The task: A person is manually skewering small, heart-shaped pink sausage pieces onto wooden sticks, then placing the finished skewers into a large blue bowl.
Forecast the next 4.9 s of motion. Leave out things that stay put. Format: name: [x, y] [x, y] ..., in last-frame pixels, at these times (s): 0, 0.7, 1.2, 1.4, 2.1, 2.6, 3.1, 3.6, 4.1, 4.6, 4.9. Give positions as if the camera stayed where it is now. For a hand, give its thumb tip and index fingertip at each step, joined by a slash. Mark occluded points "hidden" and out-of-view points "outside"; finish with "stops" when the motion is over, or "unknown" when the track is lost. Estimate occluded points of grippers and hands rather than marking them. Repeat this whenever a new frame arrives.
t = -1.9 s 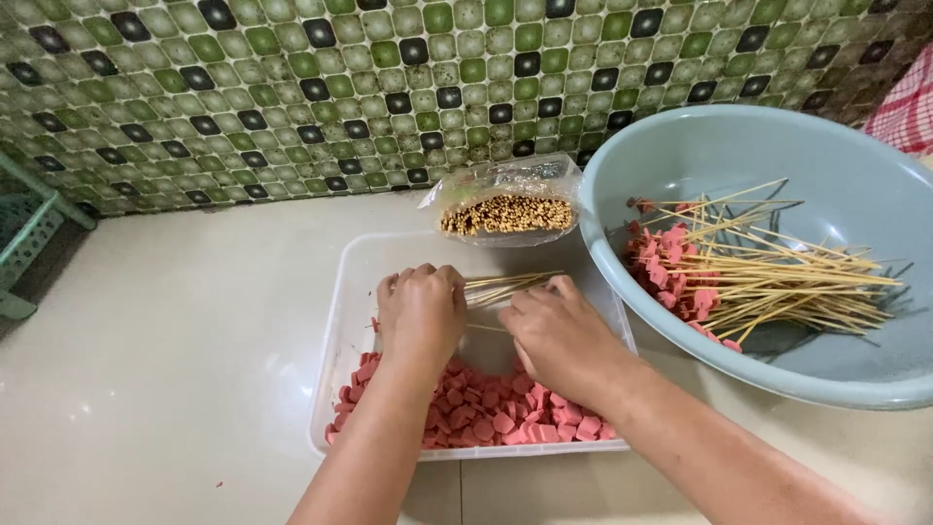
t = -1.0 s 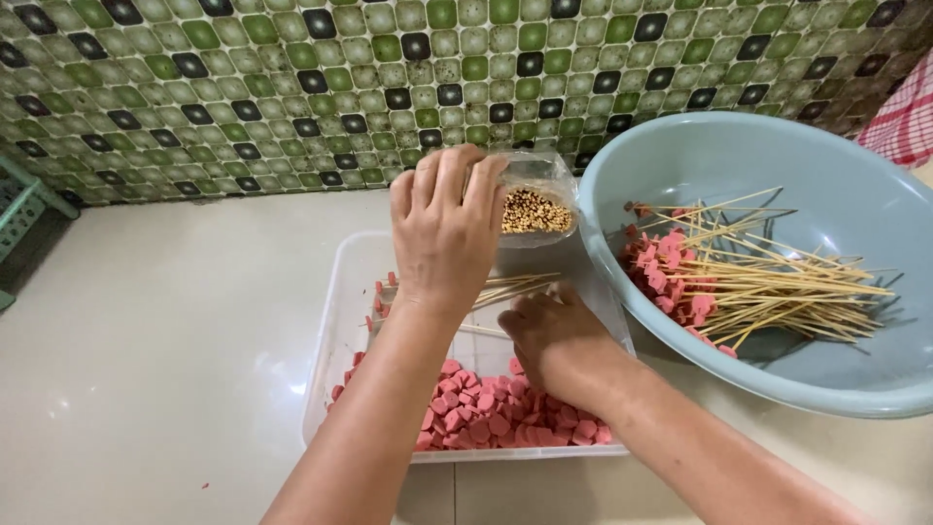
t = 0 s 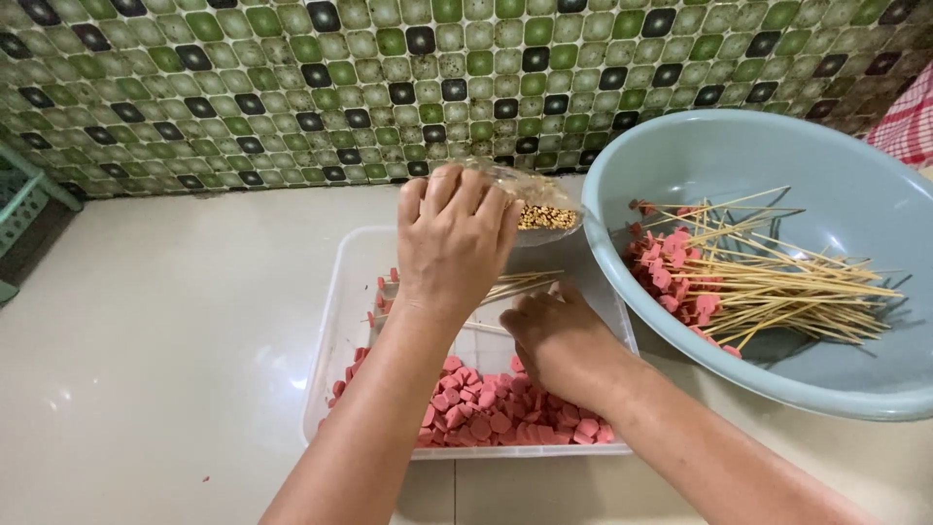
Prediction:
clear plastic bag of skewers: [536, 204] [541, 207] [532, 203] [542, 205] [537, 207] [532, 206] [525, 204] [520, 203] [533, 206] [512, 207] [512, 207]
wooden skewer: hidden hidden hidden hidden hidden hidden hidden hidden hidden [506, 239] [512, 263]
left hand: [517, 203]/[495, 205] [520, 198]/[500, 207] [471, 205]/[488, 198] [538, 208]/[515, 196] [493, 218]/[504, 191] [494, 197]/[493, 211] [477, 213]/[477, 209] [470, 215]/[466, 214] [497, 222]/[505, 212] [574, 292]/[576, 284] [590, 337]/[594, 340]
right hand: [518, 334]/[518, 336] [518, 335]/[519, 340] [521, 339]/[525, 351] [521, 338]/[523, 345] [523, 352]/[524, 349] [526, 349]/[518, 345] [540, 358]/[536, 363] [545, 362]/[543, 368] [519, 326]/[510, 322] [538, 276]/[518, 284] [523, 259]/[501, 253]

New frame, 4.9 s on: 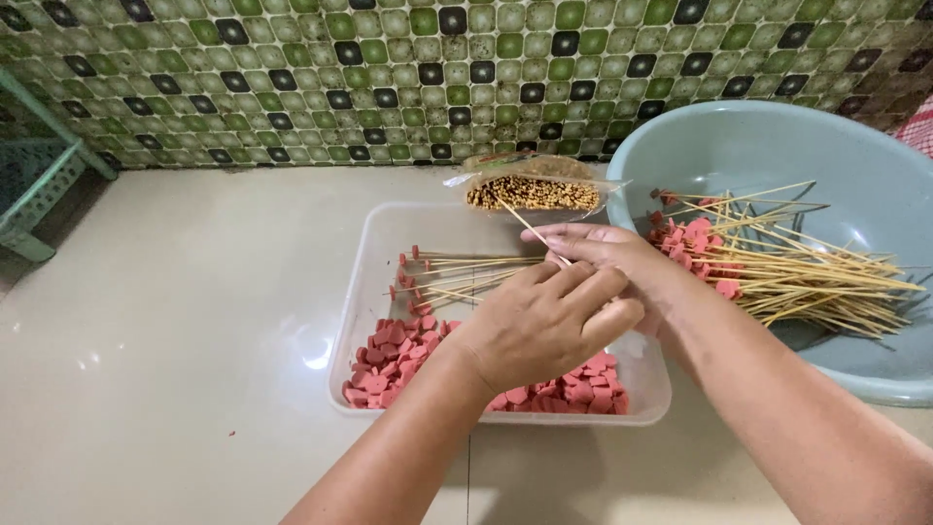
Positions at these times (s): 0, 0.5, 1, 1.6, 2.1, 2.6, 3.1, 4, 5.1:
wooden skewer: [535, 233] [528, 244] [514, 263] [499, 277] [554, 262] [569, 286] [511, 293] [499, 273] [508, 277]
small bunch of sausage-tipped skewers: [464, 271] [464, 271] [479, 273] [476, 272] [479, 270] [482, 267] [484, 267] [494, 253] [491, 262]
left hand: [610, 303]/[614, 307] [507, 322]/[510, 303] [508, 346]/[500, 300] [509, 331]/[495, 292] [496, 321]/[497, 293] [510, 331]/[495, 296] [488, 315]/[494, 306] [432, 262]/[444, 254] [477, 331]/[472, 327]
right hand: [546, 231]/[523, 227] [565, 285]/[539, 264] [569, 303]/[539, 287] [550, 305]/[533, 298] [594, 289]/[587, 297] [610, 315]/[611, 341] [572, 320]/[558, 322] [553, 309]/[544, 308] [561, 311]/[545, 314]

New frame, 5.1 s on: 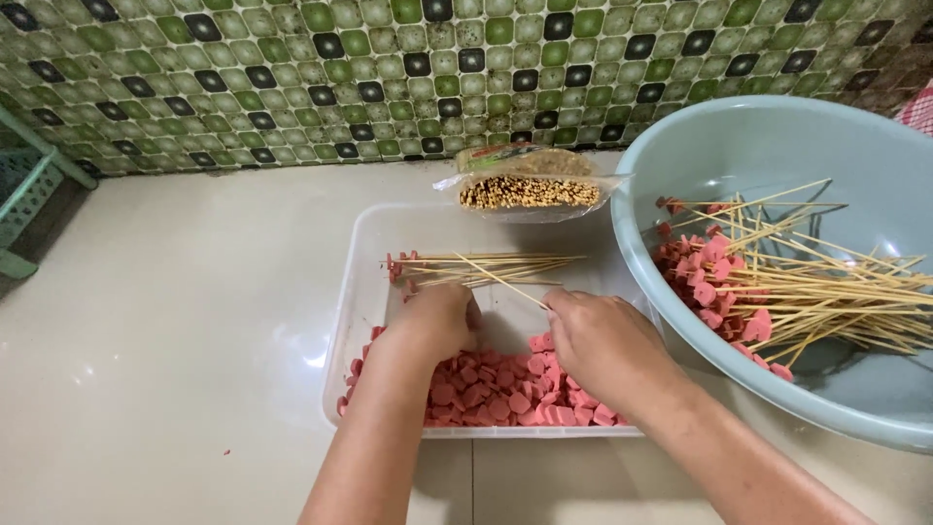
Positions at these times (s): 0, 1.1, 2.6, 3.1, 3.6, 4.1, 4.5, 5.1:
wooden skewer: [504, 283] [494, 267] [481, 274] [486, 278] stops
pink sausage piece: hidden [448, 298] [429, 273] [433, 273] stops
left hand: [474, 339]/[469, 334] [440, 298]/[451, 270] [417, 278]/[426, 256] [421, 278]/[431, 256] [424, 278]/[434, 252] stops
right hand: [561, 318]/[544, 320] [575, 305]/[528, 284] [569, 308]/[531, 300] [570, 313]/[532, 309] [572, 318]/[532, 312] [570, 308]/[533, 298] [571, 316]/[533, 307] [568, 317]/[527, 302]

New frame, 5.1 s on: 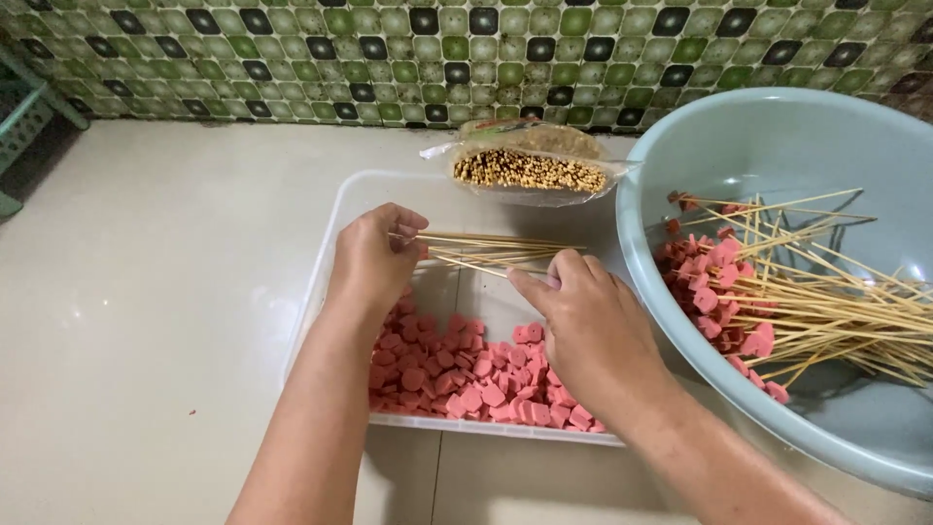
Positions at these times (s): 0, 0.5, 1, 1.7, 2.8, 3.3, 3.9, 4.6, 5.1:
small bunch of sausage-tipped skewers: [481, 249] [481, 249] [481, 249] [481, 249] [486, 241] [500, 246] [511, 251] stops
left hand: [413, 255]/[425, 231] [417, 254]/[425, 224] [434, 233]/[427, 241] [436, 255]/[438, 236] [422, 237]/[430, 236] [466, 241]/[461, 236] [489, 188]/[483, 198] [511, 192]/[505, 195] [537, 222]/[532, 219]
right hand: [556, 311]/[514, 291] [559, 311]/[513, 288] [558, 307]/[521, 292] [558, 308]/[518, 292] [527, 337]/[509, 338] [524, 339]/[507, 335] [533, 341]/[509, 335] [539, 339]/[516, 342] [535, 271]/[520, 263]

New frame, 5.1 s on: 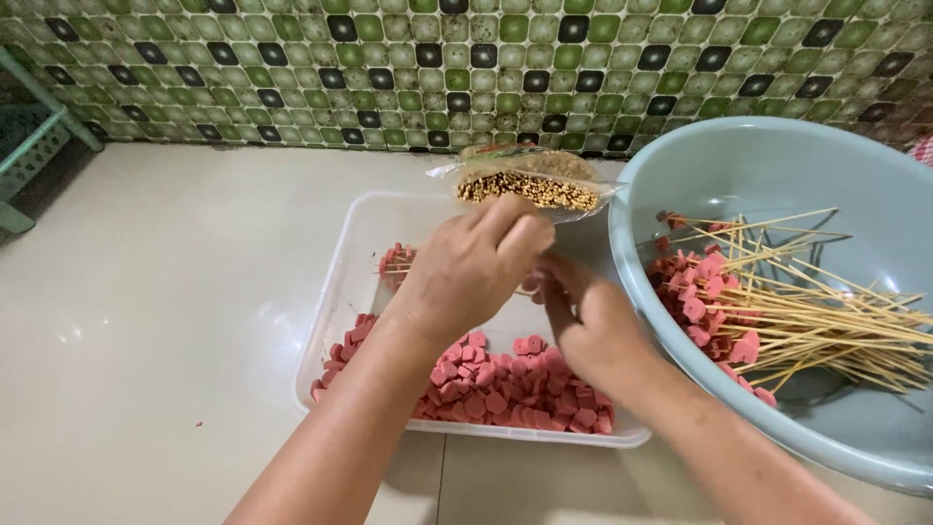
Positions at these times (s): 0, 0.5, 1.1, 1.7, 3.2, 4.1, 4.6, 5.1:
wooden skewer: hidden [525, 232] [526, 234] [477, 312] [490, 367] [481, 360] stops
left hand: [535, 237]/[531, 234] [647, 315]/[608, 297] [500, 212]/[520, 223] [420, 282]/[419, 279] [468, 350]/[476, 341] [447, 311]/[448, 305] [442, 309]/[442, 306] [437, 309]/[440, 305]
right hand: [534, 283]/[520, 276] [582, 311]/[530, 219] [542, 244]/[521, 235] [530, 313]/[521, 312] [554, 369]/[532, 366] [553, 366]/[530, 363] [550, 369]/[525, 360] [551, 368]/[526, 356]

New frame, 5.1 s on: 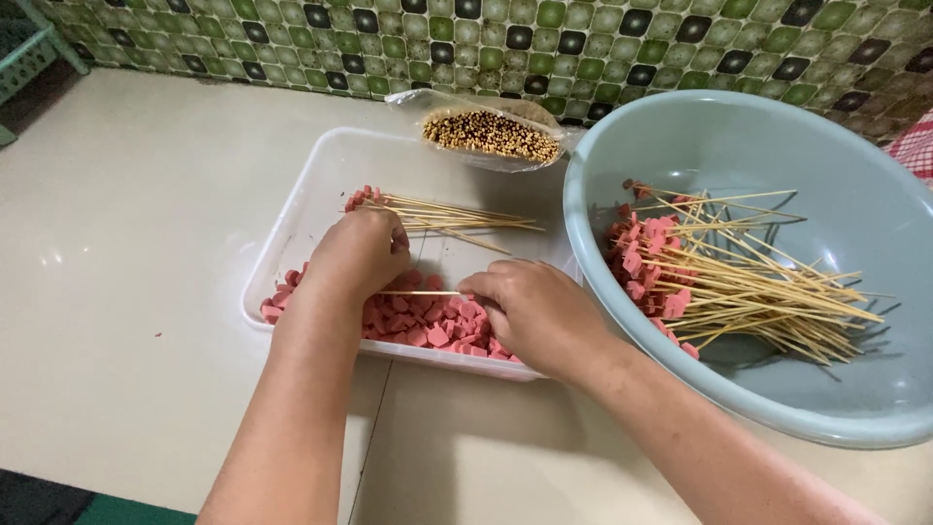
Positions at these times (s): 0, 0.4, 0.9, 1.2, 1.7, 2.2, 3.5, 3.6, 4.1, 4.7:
wooden skewer: [423, 293] [425, 290] [434, 270] [433, 249] [430, 248] [436, 250] stops
left hand: [395, 249]/[400, 247] [392, 240]/[405, 240] [386, 239]/[397, 235] [363, 224]/[375, 225] [366, 235]/[379, 225] [378, 236]/[385, 218] [374, 234]/[383, 218] [373, 236]/[384, 220] [365, 241]/[389, 223] [365, 238]/[391, 222]
right hand: [487, 303]/[467, 293] [491, 299]/[469, 293] [502, 292]/[473, 282] [518, 283]/[477, 271] [519, 277]/[476, 268] [520, 285]/[478, 268] [519, 289]/[485, 273] [520, 288]/[482, 272] [532, 299]/[488, 256] [532, 295]/[487, 264]

